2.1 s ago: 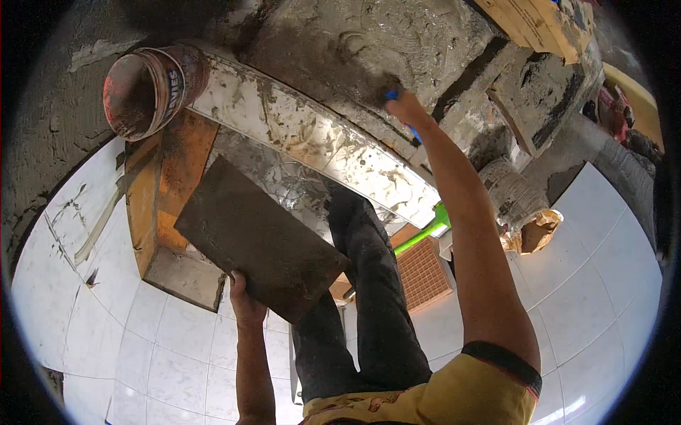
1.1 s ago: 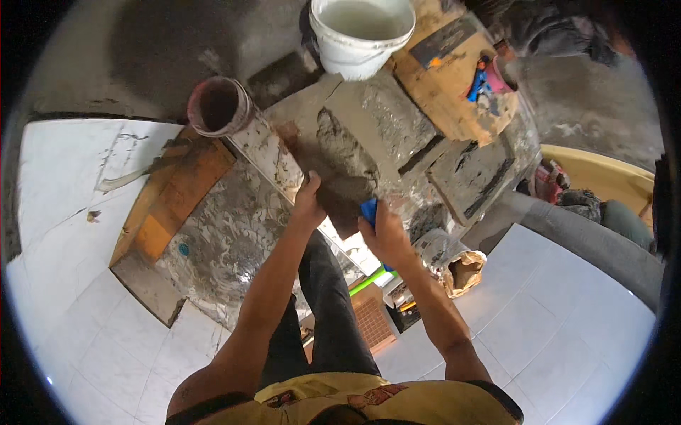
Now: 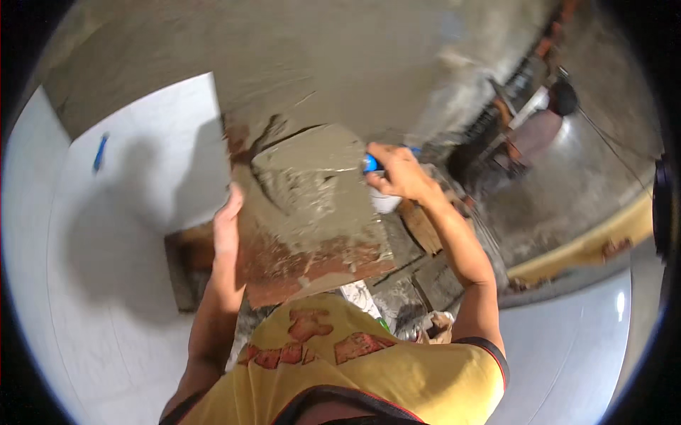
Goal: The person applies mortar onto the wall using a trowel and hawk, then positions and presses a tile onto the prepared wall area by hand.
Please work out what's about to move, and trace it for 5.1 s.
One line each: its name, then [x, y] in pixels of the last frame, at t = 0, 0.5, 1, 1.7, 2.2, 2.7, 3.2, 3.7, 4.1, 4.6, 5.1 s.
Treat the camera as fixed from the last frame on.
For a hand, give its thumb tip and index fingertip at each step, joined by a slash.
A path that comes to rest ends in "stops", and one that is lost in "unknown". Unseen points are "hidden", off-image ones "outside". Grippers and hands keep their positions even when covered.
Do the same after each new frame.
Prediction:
rectangular mortar board (hawk): [306, 207] [281, 199] [210, 202] [227, 204] [241, 202] [186, 304] [181, 317] [183, 290] [209, 233] [234, 146] [244, 159]
blue-handled trowel: [351, 159] [331, 147] [321, 158] [285, 185] [261, 77] [246, 79] [245, 52] [228, 31] [276, 2] [302, 125] [250, 50]
left hand: [234, 197]/[244, 187] [216, 209]/[229, 193] [159, 221]/[181, 202] [193, 218]/[208, 208] [214, 221]/[223, 214] [181, 344]/[180, 328] [179, 358]/[177, 342] [175, 333]/[172, 311] [186, 263]/[193, 241] [203, 152]/[220, 149] [218, 179]/[227, 175]
right hand: [372, 174]/[371, 158] [351, 156]/[338, 146] [349, 169]/[346, 155] [308, 199]/[310, 183] [271, 90]/[275, 80] [255, 86]/[258, 78] [254, 60]/[259, 59] [238, 33]/[243, 34] [277, 22]/[284, 19] [315, 139]/[322, 126] [260, 60]/[271, 51]

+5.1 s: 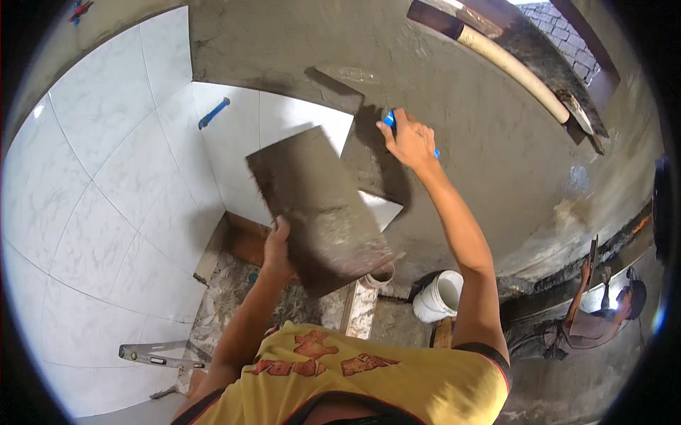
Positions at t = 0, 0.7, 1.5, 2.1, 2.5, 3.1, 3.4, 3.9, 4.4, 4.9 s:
rectangular mortar board (hawk): [317, 210] [175, 266] [216, 254] [303, 222] [294, 218] [282, 189] [316, 214] [218, 256] [206, 263] [269, 220]
blue-handled trowel: [378, 106] [390, 50] [459, 48] [376, 199] [390, 215] [395, 227] [395, 182] [388, 131] [392, 130] [393, 150]
left hand: [282, 214]/[295, 213] [154, 291]/[167, 276] [185, 269]/[203, 254] [265, 208]/[281, 209] [254, 209]/[275, 209] [247, 186]/[267, 182] [277, 210]/[287, 210] [187, 266]/[202, 255] [176, 276]/[188, 263] [224, 222]/[245, 216]
right hand: [382, 123]/[398, 119] [390, 55]/[407, 69] [405, 36]/[414, 48] [380, 184]/[377, 204] [402, 207]/[402, 226] [400, 249]/[407, 231] [397, 200]/[406, 186] [389, 141]/[397, 134] [392, 141]/[400, 133] [388, 169]/[399, 163]

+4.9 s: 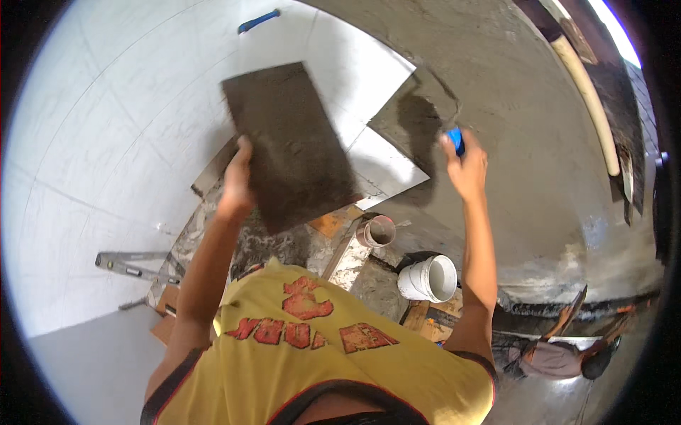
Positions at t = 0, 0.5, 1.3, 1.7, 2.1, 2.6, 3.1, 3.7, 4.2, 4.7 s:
rectangular mortar board (hawk): [292, 147] [387, 97] [220, 133] [219, 136] [233, 141] [241, 142] [264, 137] [348, 129] [299, 121] [252, 117]
blue-handled trowel: [452, 119] [436, 137] outside outside outside [484, 11] [524, 29] [425, 136] [406, 89] [381, 143]
left hand: [240, 136]/[265, 135] [357, 86]/[369, 93] [179, 142]/[201, 139] [178, 142]/[199, 136] [191, 142]/[215, 139] [199, 143]/[222, 138] [219, 131]/[245, 129] [296, 106]/[320, 110] [235, 100]/[267, 100] [201, 107]/[232, 100]
right hand: [442, 136]/[452, 134] [436, 153]/[448, 141] outside outside outside [487, 15]/[502, 13] [526, 23]/[533, 41] [436, 136]/[429, 148] [410, 108]/[411, 103] [390, 161]/[397, 136]

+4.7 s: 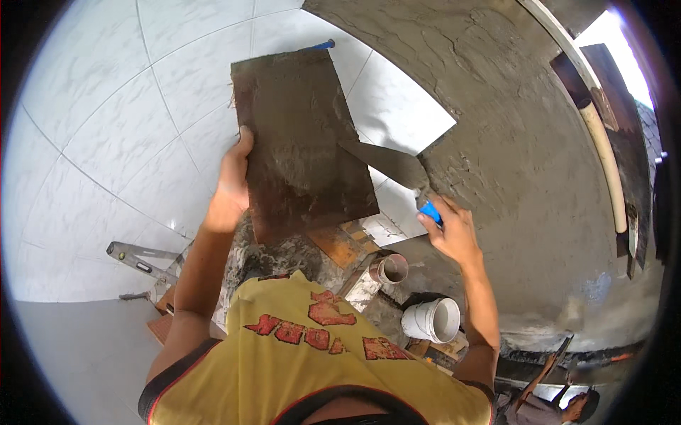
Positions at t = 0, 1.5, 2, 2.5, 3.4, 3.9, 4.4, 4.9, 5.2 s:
rectangular mortar board (hawk): [300, 147] [233, 142] [196, 169] [205, 162] [219, 158] [220, 161] [235, 153] [317, 145] [300, 150]
blue-handled trowel: [415, 189] [395, 19] outside outside outside outside outside [384, 113] [408, 140]
left hand: [252, 128]/[282, 126] [203, 152]/[218, 148] [170, 183]/[182, 177] [179, 174]/[192, 169] [187, 166]/[202, 162] [186, 170]/[200, 165] [198, 158]/[216, 154] [273, 118]/[296, 128] [253, 127]/[274, 131]
right hand: [422, 208]/[431, 184] [389, 27]/[407, 29] outside outside outside outside outside [408, 96]/[404, 123] [426, 128]/[423, 152]

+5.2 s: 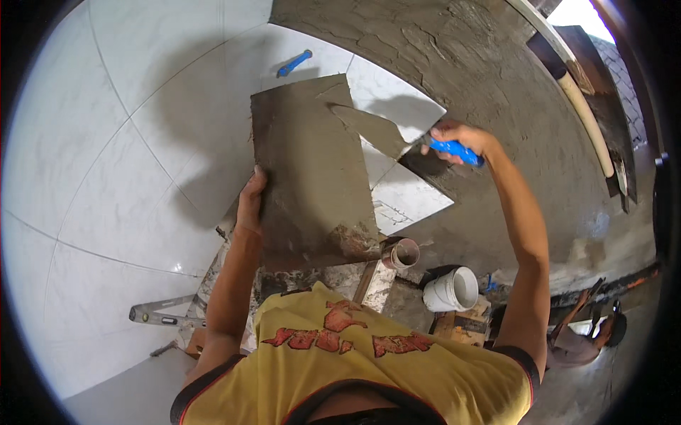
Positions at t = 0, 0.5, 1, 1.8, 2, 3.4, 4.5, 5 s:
rectangular mortar board (hawk): [314, 175] [290, 145] [239, 177] [213, 202] [217, 200] [223, 199] [226, 201] [222, 208]
blue-handled trowel: [415, 143] [400, 156] [350, 20] outside outside [299, 10] outside outside
left hand: [260, 163]/[281, 160] [246, 146]/[261, 141] [219, 200]/[226, 190] [197, 223]/[204, 215] [200, 218]/[207, 212] [207, 217]/[214, 208] [209, 215]/[217, 208] [207, 219]/[214, 213]
right hand: [431, 130]/[429, 151] [412, 178]/[417, 162] [356, 35]/[364, 20] outside outside [301, 9]/[316, 1] outside outside

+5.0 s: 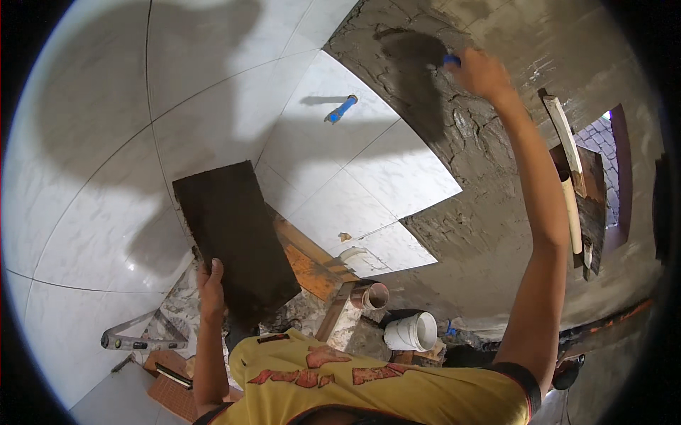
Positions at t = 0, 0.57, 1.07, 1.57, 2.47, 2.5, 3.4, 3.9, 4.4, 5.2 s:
rectangular mortar board (hawk): [235, 244] [241, 241] [237, 241] [243, 251] [407, 326] [409, 328] [383, 363] [351, 339] stops
blue-handled trowel: [441, 58] [429, 63] [420, 47] [429, 45] [439, 348] [440, 358] [377, 393] [360, 377] [357, 380] [345, 375]
left hand: [217, 254]/[222, 247] [220, 253]/[226, 246] [217, 252]/[221, 242] [222, 257]/[230, 250] [392, 286]/[389, 296] [397, 290]/[393, 299] [385, 349]/[375, 347] [350, 329]/[339, 324] [314, 316]/[309, 313] [225, 350]/[226, 348]
right hand: [451, 63]/[462, 58] [437, 70]/[446, 64] [425, 48]/[437, 42] [435, 35]/[452, 46] [441, 347]/[426, 352] [439, 357]/[424, 363] [338, 403]/[349, 399] [336, 376]/[337, 381] [326, 382]/[330, 385] [318, 412]/[313, 411]

